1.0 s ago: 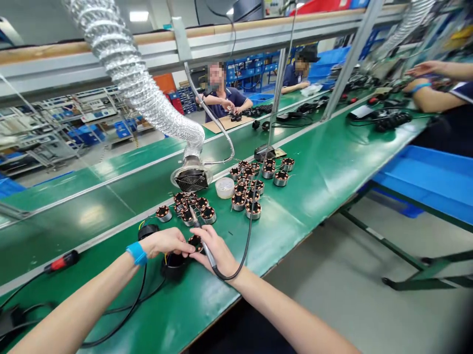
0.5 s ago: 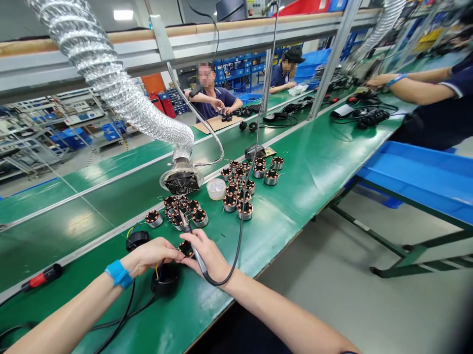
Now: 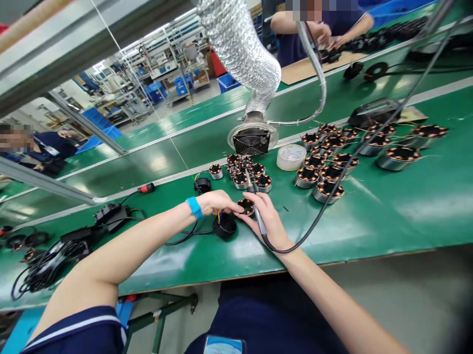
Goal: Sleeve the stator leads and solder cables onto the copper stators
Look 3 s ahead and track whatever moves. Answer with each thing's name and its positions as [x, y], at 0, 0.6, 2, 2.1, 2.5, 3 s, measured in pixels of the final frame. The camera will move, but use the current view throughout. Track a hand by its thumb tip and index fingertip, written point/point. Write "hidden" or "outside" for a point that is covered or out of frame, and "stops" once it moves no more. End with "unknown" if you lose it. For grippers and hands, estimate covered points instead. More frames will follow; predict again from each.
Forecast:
left hand: [252, 213]/[236, 214] [241, 210]/[227, 213] [245, 221]/[233, 223] [243, 220]/[234, 222] [236, 207]/[232, 213] [235, 211]/[233, 208]

